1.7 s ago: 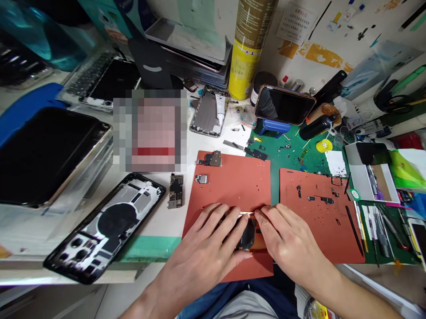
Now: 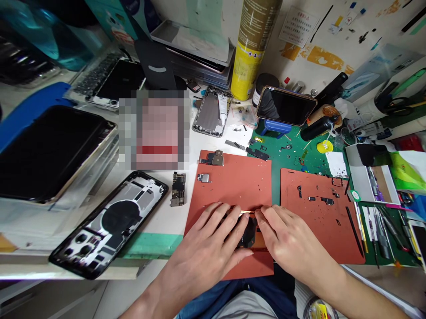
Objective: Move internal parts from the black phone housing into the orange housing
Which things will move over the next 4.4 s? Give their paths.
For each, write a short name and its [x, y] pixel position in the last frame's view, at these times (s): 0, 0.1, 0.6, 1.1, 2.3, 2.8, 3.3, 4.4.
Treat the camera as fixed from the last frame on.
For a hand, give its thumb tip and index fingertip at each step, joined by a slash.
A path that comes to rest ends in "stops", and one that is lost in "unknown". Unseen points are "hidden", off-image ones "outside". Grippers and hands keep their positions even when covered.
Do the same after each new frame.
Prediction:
orange phone housing: [246, 230] [246, 230] [247, 231] [248, 231] [248, 232] [244, 235] [244, 235] [178, 165]
black phone housing: [114, 222] [114, 222] [114, 222] [114, 222] [114, 222] [114, 222] [114, 222] [59, 298]
left hand: [249, 245]/[245, 216] [249, 246]/[245, 216] [249, 246]/[246, 216] [250, 245]/[246, 218] [250, 247]/[248, 218] [196, 257]/[218, 261] [118, 265]/[79, 242] [86, 305]/[4, 294]
right hand: [267, 222]/[258, 225] [266, 222]/[258, 224] [267, 222]/[258, 222] [274, 241]/[264, 233] [275, 252]/[265, 244] [323, 270]/[322, 270] [296, 295]/[296, 289] [198, 189]/[204, 149]

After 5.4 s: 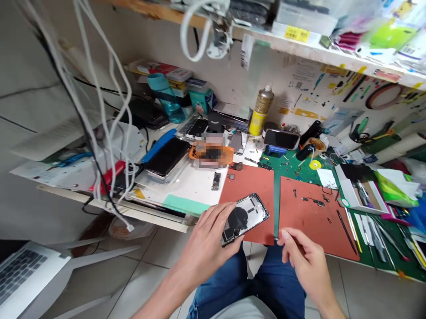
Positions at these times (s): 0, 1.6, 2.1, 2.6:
black phone housing: [240, 220] hidden [259, 221] [258, 220]
silver screwdriver with red cap: [386, 233] [386, 233] [385, 268] [321, 249]
right hand: [284, 236]/[279, 239] [383, 230]/[387, 229] [388, 267]/[388, 269] [306, 240]/[325, 243]

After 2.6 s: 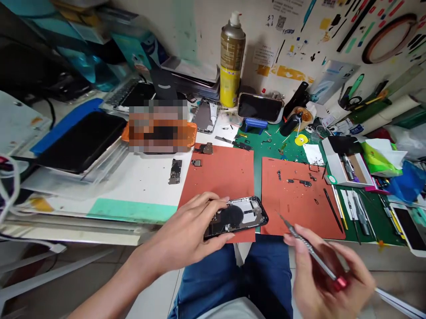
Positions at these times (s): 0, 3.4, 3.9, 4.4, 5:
silver screwdriver with red cap: [313, 253] hidden hidden [266, 219] [264, 221]
left hand: [228, 231]/[230, 207] [237, 242]/[227, 216] [237, 241]/[227, 214] [237, 240]/[228, 214] [232, 232]/[230, 212]

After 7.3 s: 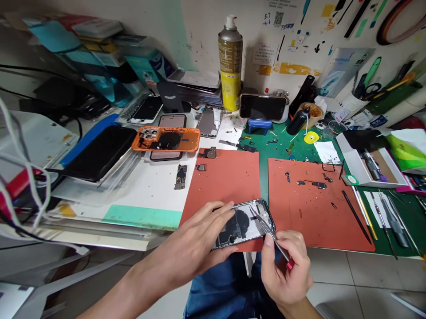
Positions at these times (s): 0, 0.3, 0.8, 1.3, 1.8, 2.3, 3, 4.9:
black phone housing: [236, 225] [237, 225] [237, 225] [242, 224] stops
silver screwdriver with red cap: [270, 234] [266, 231] [265, 230] [263, 229] [264, 225] [265, 226] [268, 225] hidden
left hand: [235, 249]/[240, 214] [233, 246]/[241, 214] [235, 248]/[239, 213] [237, 257]/[236, 217] [239, 257]/[234, 225] [242, 256]/[232, 222] [241, 261]/[234, 219] [241, 259]/[224, 220]
right hand: [269, 238]/[274, 243] [264, 235]/[267, 241] [263, 234]/[263, 243] [259, 236]/[263, 239] [264, 235]/[263, 239] [262, 234]/[264, 239] [265, 232]/[266, 238] unknown

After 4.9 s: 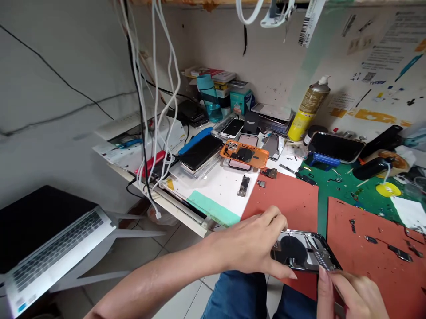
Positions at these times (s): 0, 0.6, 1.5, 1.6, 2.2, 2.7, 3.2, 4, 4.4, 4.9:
black phone housing: [295, 250] [291, 249] [290, 252] [290, 251] [290, 249] [290, 249] [290, 249] [290, 249] [295, 250] [266, 247]
silver screwdriver with red cap: hidden [338, 273] [346, 272] [354, 277] [366, 283] [367, 284] [382, 300] [381, 308] [389, 309] [361, 287]
left hand: [297, 287]/[280, 237] [294, 271]/[292, 241] [305, 239]/[297, 245] [302, 229]/[297, 237] [290, 201]/[289, 207] [286, 200]/[289, 201] [282, 201]/[285, 203] [285, 197]/[287, 200] [296, 296]/[306, 237] [262, 264]/[273, 224]

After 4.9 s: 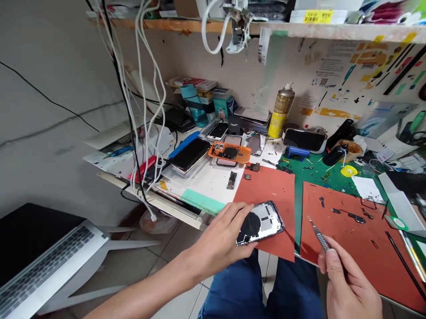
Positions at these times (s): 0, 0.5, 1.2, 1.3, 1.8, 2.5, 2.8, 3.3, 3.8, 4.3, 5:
orange phone housing: [229, 152] [229, 152] [229, 152] [229, 152] [230, 153] [244, 183] [256, 224] [261, 223] stops
black phone housing: [252, 225] [219, 209] [204, 187] [202, 187] [205, 189] stops
silver screwdriver with red cap: [324, 245] [302, 243] [297, 226] [300, 227] [312, 238] [326, 241] [308, 228] [299, 227] [298, 231] stops
tiny metal part: [274, 195] [274, 195] [274, 195] [274, 195] [274, 195] [274, 195] [274, 195] [274, 195] hidden hidden [296, 210]
left hand: [250, 242]/[257, 207] [223, 218]/[219, 190] [213, 193]/[202, 177] [213, 182]/[206, 165] [232, 165]/[241, 143] [239, 194]/[250, 171] [252, 237]/[263, 215] [258, 235]/[264, 220] [260, 235]/[267, 228] [262, 230]/[267, 230] [261, 232]/[270, 227]
right hand: [327, 252]/[323, 243] [294, 252]/[291, 265] [297, 233]/[298, 229] [298, 234]/[298, 230] [316, 248]/[312, 244] [328, 250]/[326, 245] [308, 234]/[307, 234] [305, 217]/[302, 221] [280, 192]/[275, 197] [286, 192]/[276, 196] [297, 212]/[297, 217]

